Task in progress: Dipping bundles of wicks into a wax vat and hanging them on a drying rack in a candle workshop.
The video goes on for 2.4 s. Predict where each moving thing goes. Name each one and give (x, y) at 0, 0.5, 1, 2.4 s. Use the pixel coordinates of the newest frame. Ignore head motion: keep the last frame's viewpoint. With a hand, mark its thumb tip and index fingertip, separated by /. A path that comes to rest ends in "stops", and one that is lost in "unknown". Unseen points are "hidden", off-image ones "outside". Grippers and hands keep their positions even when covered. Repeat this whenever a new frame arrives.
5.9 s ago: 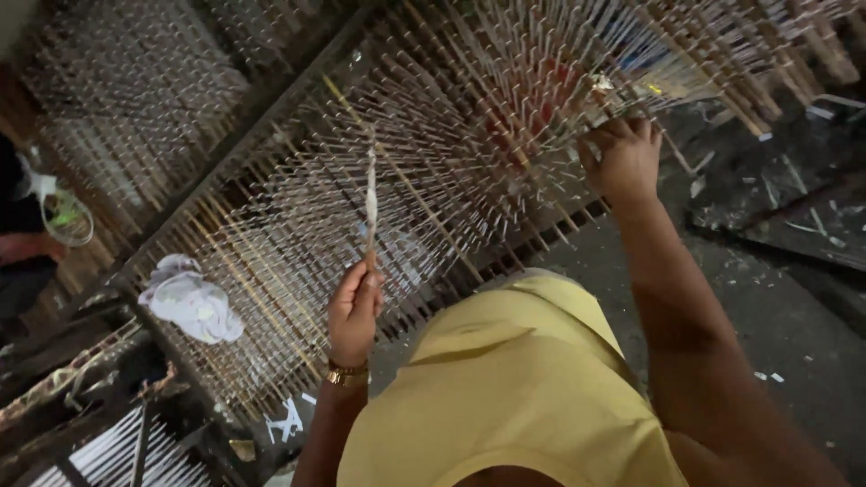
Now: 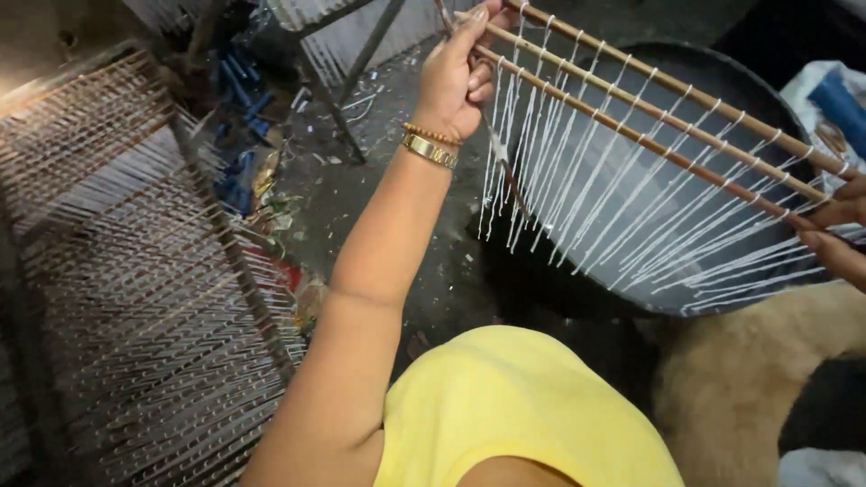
wax-coated stick: (484, 115) (498, 103) (449, 140) (427, 252)
bundle of wooden rods with hanging wicks: (663, 119) (720, 132) (754, 139) (663, 182)
left hand: (482, 19)/(497, 8) (501, 14)/(503, 1) (474, 154)/(477, 147) (436, 264)/(425, 250)

